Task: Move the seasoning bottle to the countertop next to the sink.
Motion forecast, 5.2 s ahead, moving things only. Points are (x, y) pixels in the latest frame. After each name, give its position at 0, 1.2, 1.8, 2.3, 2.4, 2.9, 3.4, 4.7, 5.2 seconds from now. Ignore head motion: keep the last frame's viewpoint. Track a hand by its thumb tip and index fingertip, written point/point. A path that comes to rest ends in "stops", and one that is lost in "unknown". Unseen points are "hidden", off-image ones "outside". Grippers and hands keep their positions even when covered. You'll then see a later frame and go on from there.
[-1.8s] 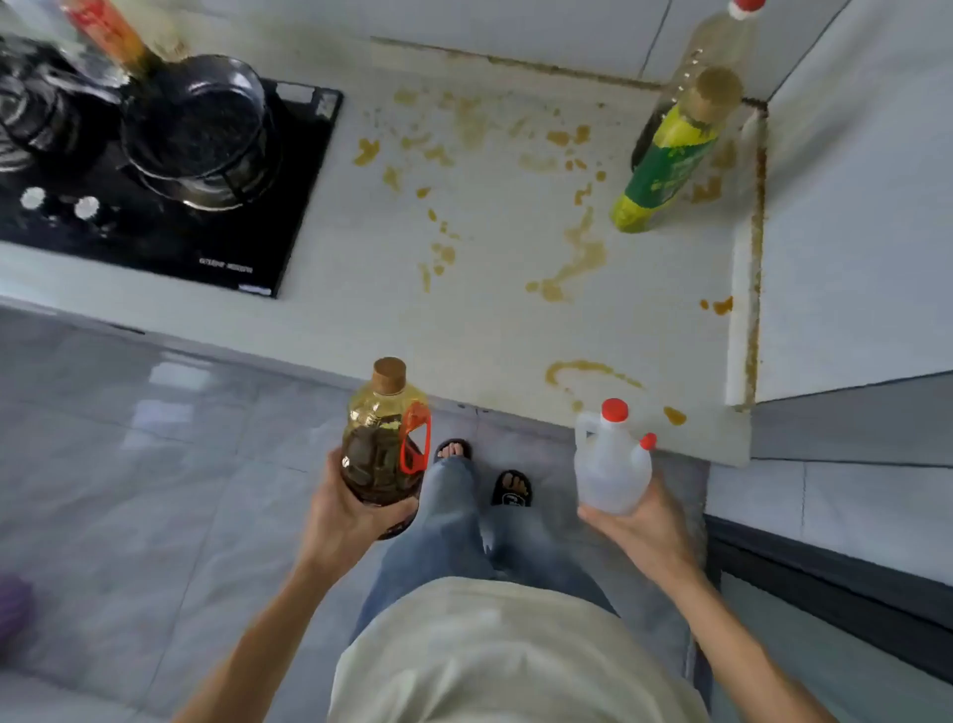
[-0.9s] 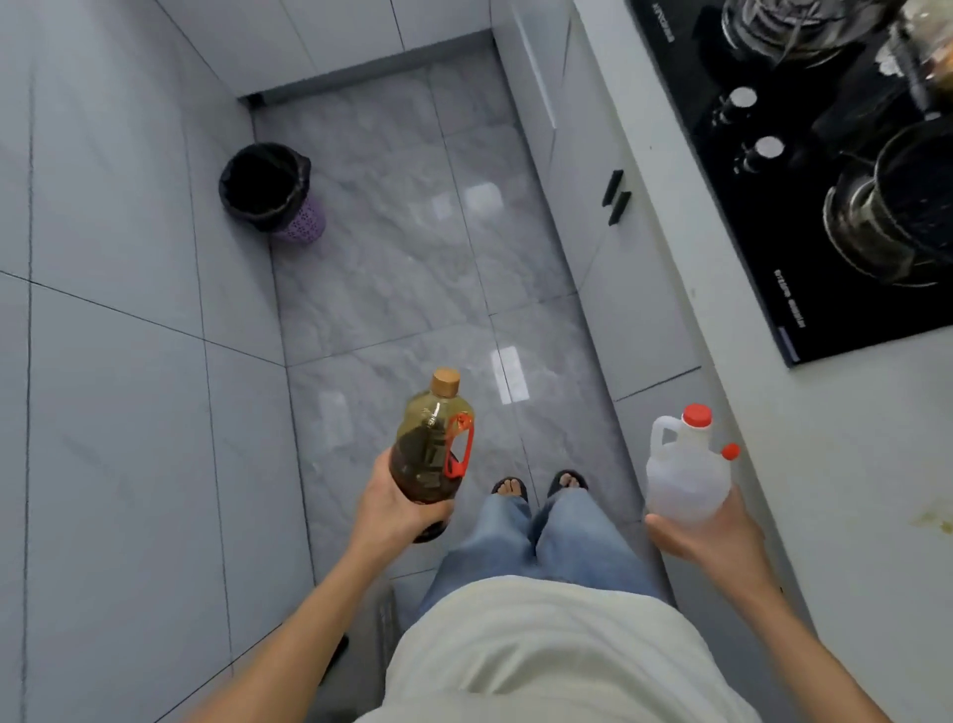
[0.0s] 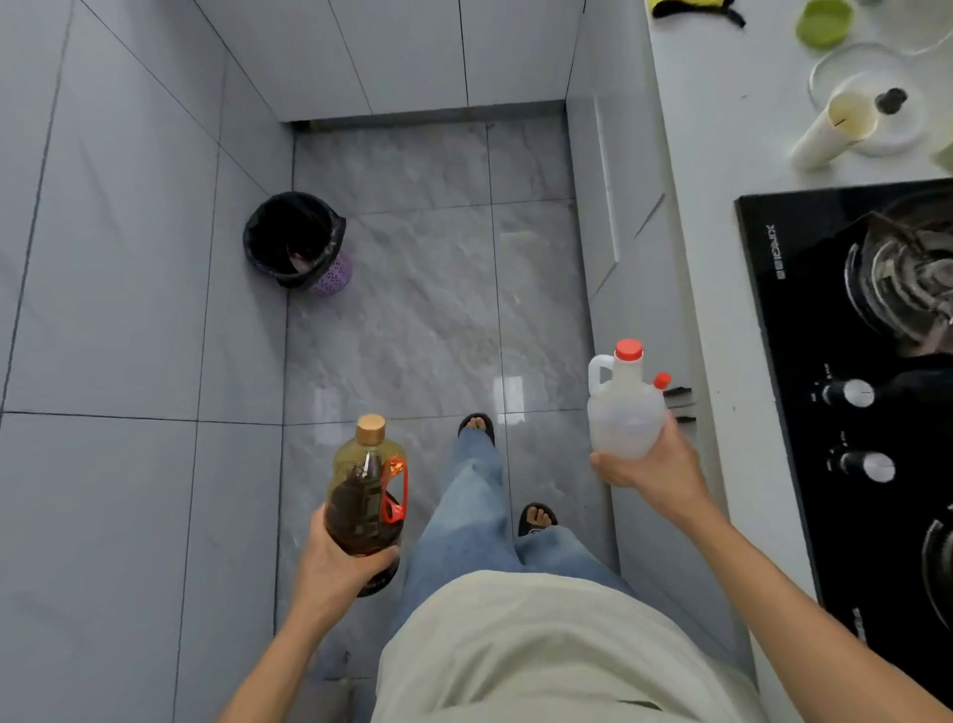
large dark bottle with tan cap and orange handle: (366, 499) (390, 158) (415, 36) outside outside outside outside outside outside
white plastic jug with red caps: (625, 407) (602, 118) (602, 46) outside outside outside outside outside outside
left hand: (399, 556)/(349, 507) (406, 141)/(379, 100) outside outside outside outside outside outside outside
right hand: (597, 460)/(628, 409) (570, 102)/(600, 92) (562, 14)/(595, 9) outside outside outside outside outside outside

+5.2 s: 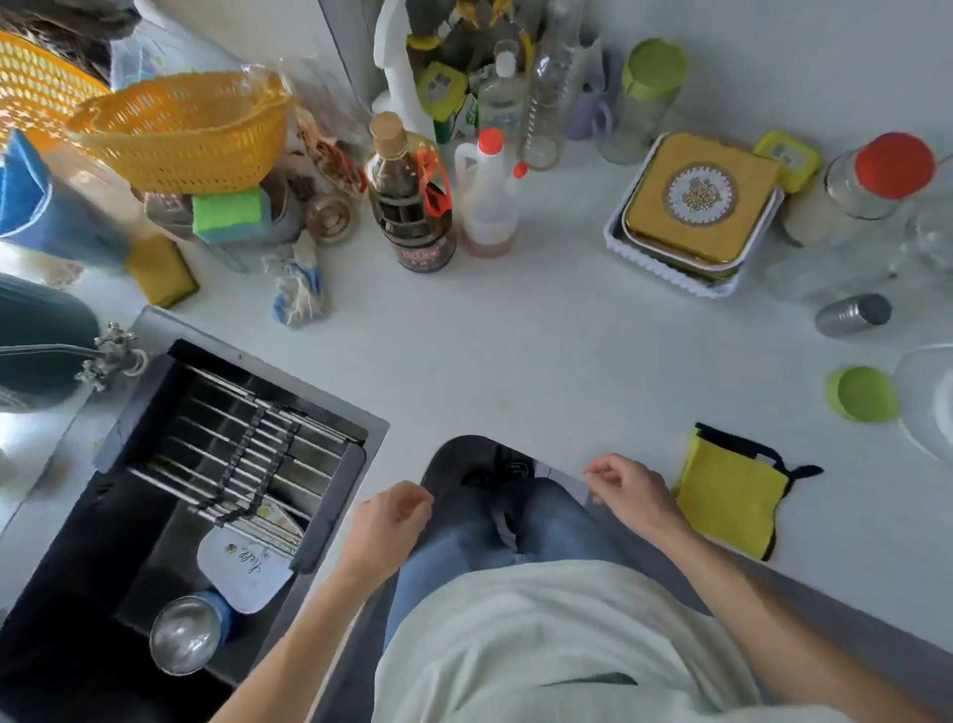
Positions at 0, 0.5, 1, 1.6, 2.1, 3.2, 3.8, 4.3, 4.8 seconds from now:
left hand: (423, 507)/(432, 510) (453, 539)/(453, 561) (655, 633)/(646, 639) (723, 640)/(714, 649) outside outside outside outside outside
right hand: (588, 479)/(584, 478) (637, 658)/(629, 658) outside outside outside outside outside outside outside

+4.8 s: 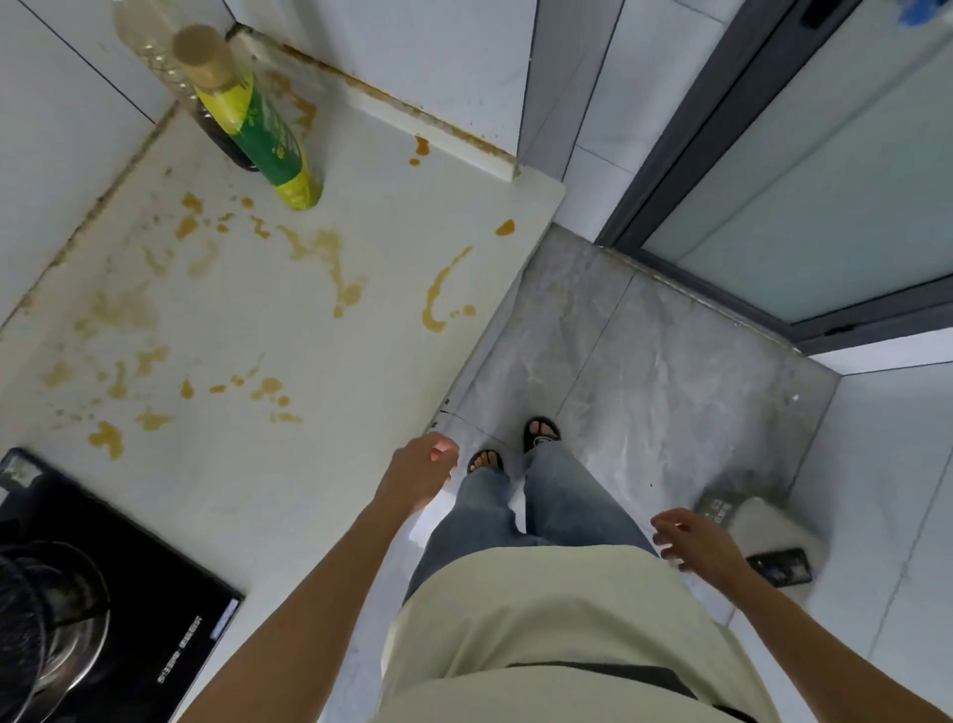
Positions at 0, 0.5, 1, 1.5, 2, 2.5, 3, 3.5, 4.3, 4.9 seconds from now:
clear ribbed bottle of dark sauce with red cap: (167, 60) (167, 60) (167, 60) (167, 60) (196, 80) (194, 113) (266, 305) (331, 401) (594, 681) outside
yellow-green bottle with tan cap: (256, 127) (256, 127) (256, 127) (253, 124) (284, 107) (319, 112) (425, 182) (535, 256) (436, 480) (398, 599)
left hand: (450, 451)/(455, 457) (437, 456)/(450, 461) (399, 398)/(408, 390) (237, 173)/(220, 172) (261, 109)/(200, 104) (266, 127)/(203, 131) (341, 311)/(280, 318) (403, 396)/(343, 415) (626, 619)/(617, 668) outside
right hand: (662, 530)/(657, 536) (622, 333)/(621, 340) (431, 215)/(427, 205) (247, 178)/(277, 101) (283, 161)/(285, 100) (320, 166)/(315, 108) (421, 239)/(416, 187) (551, 305)/(532, 269) (482, 494)/(429, 487) (447, 612)/(410, 603)

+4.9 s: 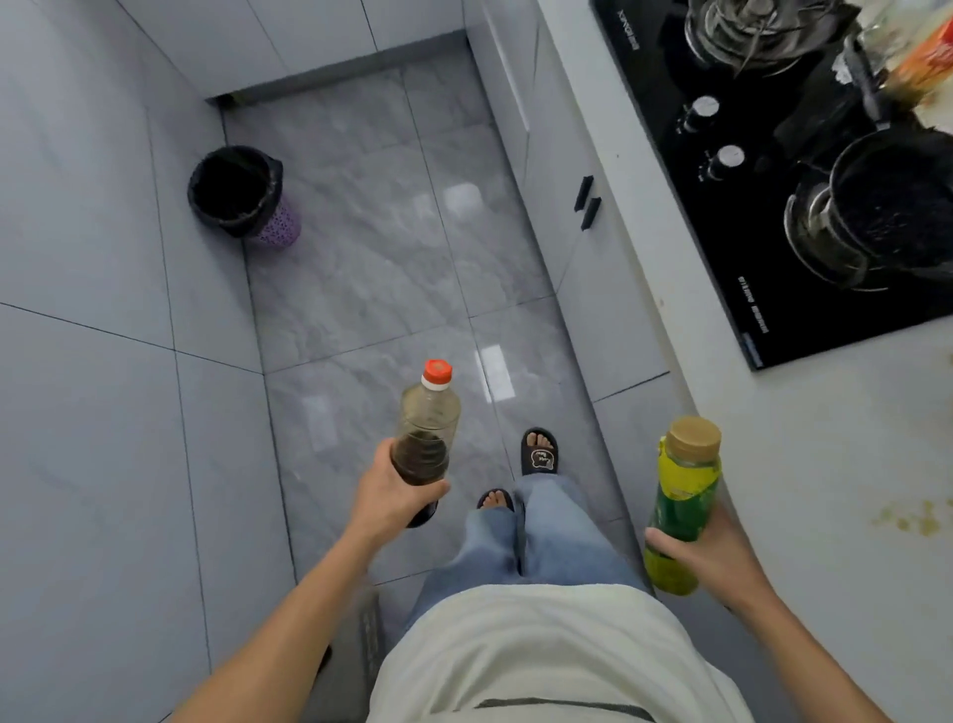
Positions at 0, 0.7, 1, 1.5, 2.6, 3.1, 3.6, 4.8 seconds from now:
clear ribbed bottle of dark sauce with red cap: (426, 437) (341, 331) (304, 252) (301, 44) outside outside outside outside
yellow-green bottle with tan cap: (683, 504) (541, 196) (495, 133) (508, 91) outside outside outside outside
left hand: (448, 488)/(415, 456) (381, 382)/(345, 370) (343, 303)/(312, 298) (335, 104)/(309, 102) outside outside outside outside
right hand: (648, 537)/(670, 507) (528, 252)/(542, 210) (484, 187)/(498, 153) (495, 147)/(513, 117) outside outside outside outside

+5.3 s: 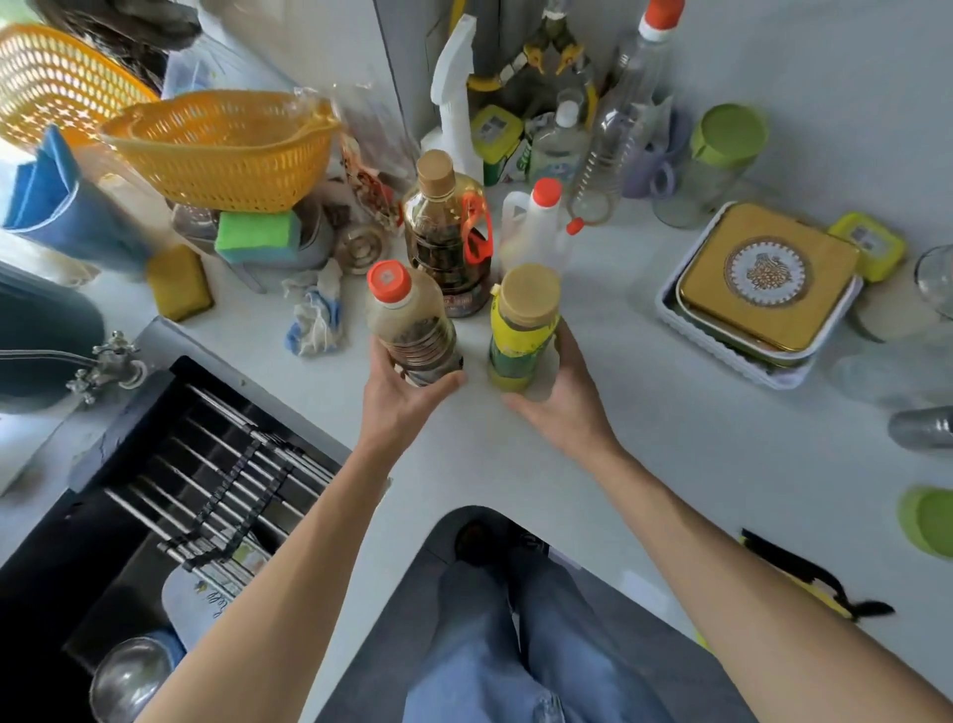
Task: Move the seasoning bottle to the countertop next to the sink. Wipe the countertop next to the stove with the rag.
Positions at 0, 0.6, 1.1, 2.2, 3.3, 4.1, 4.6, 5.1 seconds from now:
yellow rag with black trim: (789, 584) (789, 584) (786, 611) outside outside outside outside outside
left hand: (461, 374)/(409, 333) (551, 542)/(567, 546) (684, 573)/(706, 522) (681, 632)/(689, 629) outside outside outside outside
right hand: (505, 397)/(536, 326) (703, 607)/(718, 570) (719, 582)/(800, 585) outside outside outside outside outside

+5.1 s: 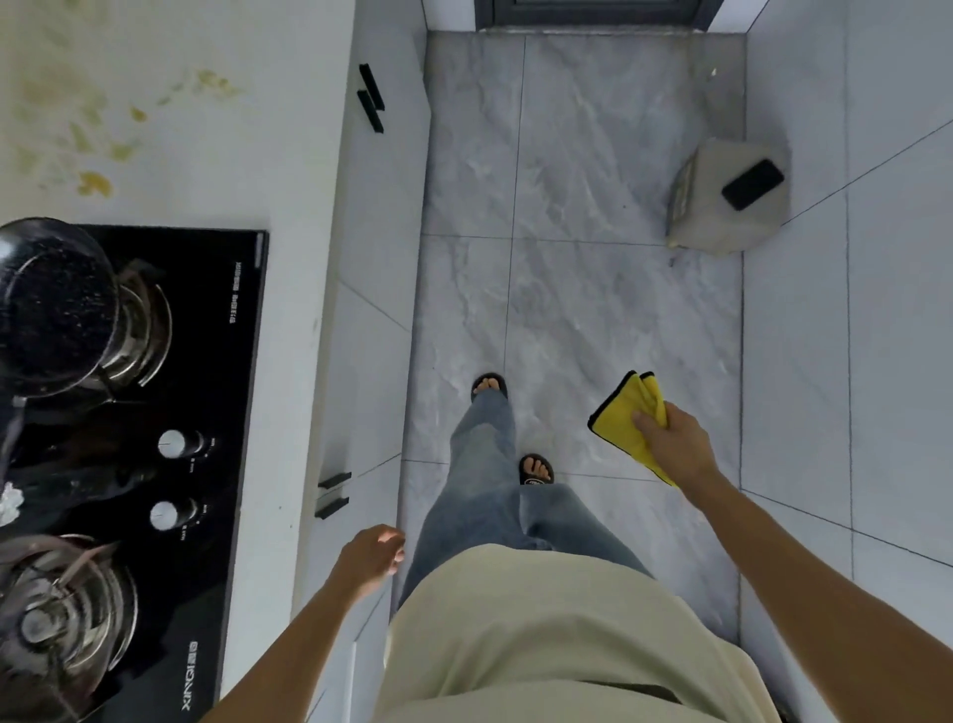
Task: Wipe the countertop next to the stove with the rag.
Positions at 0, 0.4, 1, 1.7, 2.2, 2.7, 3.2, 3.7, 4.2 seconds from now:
yellow rag with black trim: (631, 422) (639, 363) (643, 202) (463, 79) (340, 5) (223, 59) (209, 92) (209, 70) (199, 128)
left hand: (403, 540)/(403, 547) (418, 363)/(420, 378) (430, 259)/(433, 276) (384, 262)/(398, 267) (275, 145)/(278, 140) (259, 151)/(230, 162) (277, 160)/(242, 176) (281, 161)/(246, 175) (294, 168)/(258, 177)
right hand: (638, 415)/(641, 428) (644, 357)/(651, 374) (642, 193)/(644, 203) (459, 69)/(465, 79) (346, 3)/outside (246, 71)/(229, 85) (224, 126)/(186, 106) (221, 103)/(187, 74) (225, 159)/(174, 144)

